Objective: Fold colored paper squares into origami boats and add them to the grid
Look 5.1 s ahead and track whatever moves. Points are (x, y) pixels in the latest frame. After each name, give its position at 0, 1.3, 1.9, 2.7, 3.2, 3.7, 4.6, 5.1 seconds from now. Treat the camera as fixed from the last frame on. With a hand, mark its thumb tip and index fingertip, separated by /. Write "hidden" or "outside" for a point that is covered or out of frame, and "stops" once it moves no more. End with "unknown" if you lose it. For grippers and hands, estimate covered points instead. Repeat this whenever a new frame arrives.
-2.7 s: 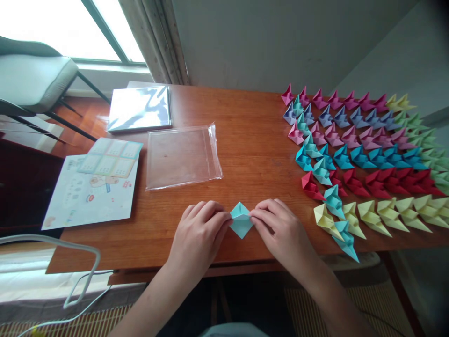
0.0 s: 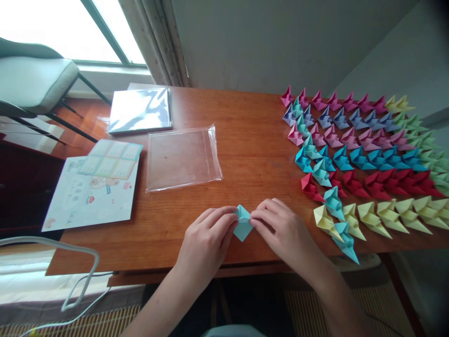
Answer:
left hand: (236, 223)/(240, 220) (233, 214)/(233, 217) (232, 214)/(231, 218) (248, 250)/(251, 225) (267, 263)/(253, 222) (266, 261)/(250, 222) (234, 258)/(228, 225) (239, 263)/(232, 224)
right hand: (253, 220)/(252, 224) (246, 211)/(253, 221) (242, 207)/(251, 213) (241, 204)/(251, 210) (242, 204)/(251, 210) (267, 230)/(252, 219) (269, 233)/(253, 217) (248, 227)/(251, 226)

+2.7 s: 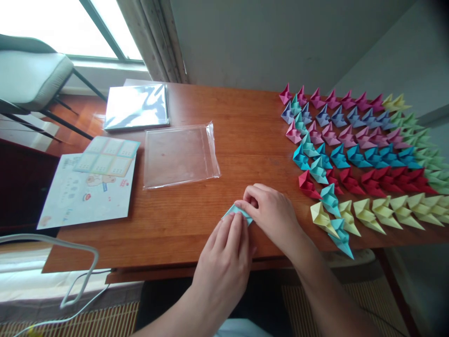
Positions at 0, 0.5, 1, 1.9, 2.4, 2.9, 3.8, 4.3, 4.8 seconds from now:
light blue origami paper: (239, 215) (237, 214) (237, 213) (239, 220) (239, 221) (245, 228) (243, 219) (242, 212) (241, 210)
left hand: (245, 246)/(249, 222) (264, 259)/(251, 219) (263, 257)/(248, 219) (232, 254)/(226, 222) (236, 259)/(230, 221) (238, 231)/(242, 231) (234, 226)/(240, 221) (234, 216)/(236, 217) (233, 215)/(234, 216)
right hand: (239, 201)/(248, 207) (239, 202)/(249, 207) (264, 227)/(250, 216) (267, 230)/(251, 215) (246, 224)/(249, 223) (251, 232)/(252, 214) (256, 226)/(246, 220) (254, 214)/(250, 221) (251, 212)/(249, 217)

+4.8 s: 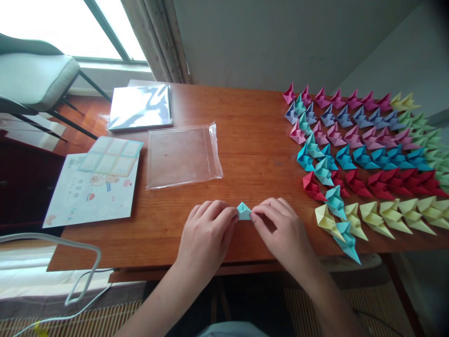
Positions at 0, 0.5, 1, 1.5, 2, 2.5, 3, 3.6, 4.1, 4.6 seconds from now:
left hand: (235, 216)/(237, 218) (234, 226)/(238, 224) (232, 219)/(232, 221) (228, 219)/(230, 221) (236, 220)/(238, 214) (236, 214)/(239, 210) (236, 214)/(239, 211) (237, 216)/(241, 211) (236, 215)/(241, 207) (243, 244)/(252, 224)
right hand: (254, 214)/(252, 218) (258, 224)/(253, 224) (259, 219)/(255, 223) (258, 217)/(255, 223) (257, 217)/(255, 223) (250, 210)/(250, 216) (246, 207)/(246, 212) stops

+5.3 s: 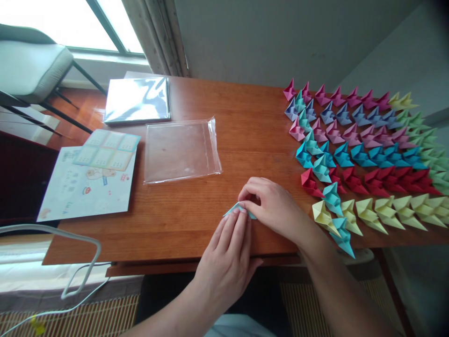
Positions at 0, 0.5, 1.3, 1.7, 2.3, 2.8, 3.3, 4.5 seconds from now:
left hand: (259, 257)/(249, 219) (253, 253)/(250, 220) (255, 254)/(250, 221) (250, 252)/(245, 225) (251, 250)/(246, 220) (256, 253)/(247, 219) (258, 260)/(250, 220) (236, 250)/(232, 219)

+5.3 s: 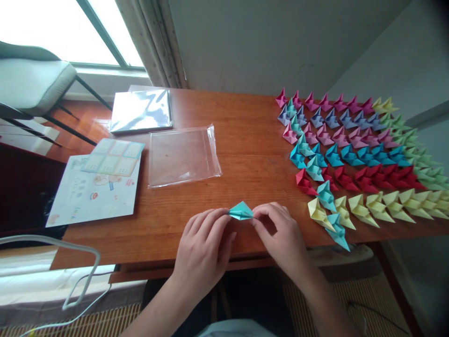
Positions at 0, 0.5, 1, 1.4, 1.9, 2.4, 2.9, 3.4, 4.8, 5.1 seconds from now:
light blue origami paper: (241, 212) (245, 221) (240, 230) (243, 226) (246, 229) (240, 219) (246, 221) (245, 217) (241, 223) (246, 220)
left hand: (229, 232)/(233, 217) (242, 229)/(234, 233) (256, 239)/(247, 243) (258, 239)/(248, 240) (251, 234)/(247, 233) (235, 216)/(241, 225) (236, 226)/(242, 204) (236, 232)/(247, 205) (243, 232)/(246, 220) (244, 227)/(244, 225)
right hand: (255, 218)/(254, 222) (256, 219)/(254, 221) (247, 222)/(251, 232) (256, 215)/(257, 225) (255, 214)/(257, 225) (248, 220)/(242, 221) (250, 224)/(242, 216) (252, 222)/(242, 214) (248, 224)/(245, 215) (250, 221)/(250, 221)

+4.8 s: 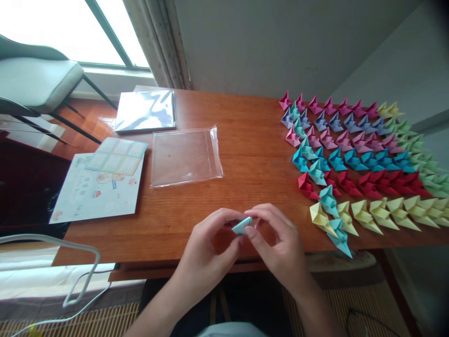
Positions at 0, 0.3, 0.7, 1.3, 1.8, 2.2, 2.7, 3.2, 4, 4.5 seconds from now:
light blue origami paper: (243, 226) (247, 223) (247, 223) (250, 226) (245, 220) (242, 221) (239, 223) (241, 228) (235, 215) (234, 215)
left hand: (244, 235)/(248, 223) (245, 230)/(245, 228) (244, 228)/(239, 242) (248, 231)/(245, 246) (246, 224)/(243, 240) (245, 223)/(246, 241) (250, 230)/(243, 239) (245, 228)/(241, 245) (228, 218)/(230, 217) (227, 223)/(236, 220)
right hand: (249, 227)/(246, 218) (252, 224)/(251, 224) (251, 221)/(251, 223) (247, 220)/(248, 224) (252, 213)/(248, 210) (249, 212)/(242, 212) (247, 218)/(241, 214) (247, 220)/(244, 226) (247, 219)/(240, 212) (244, 226)/(234, 221)

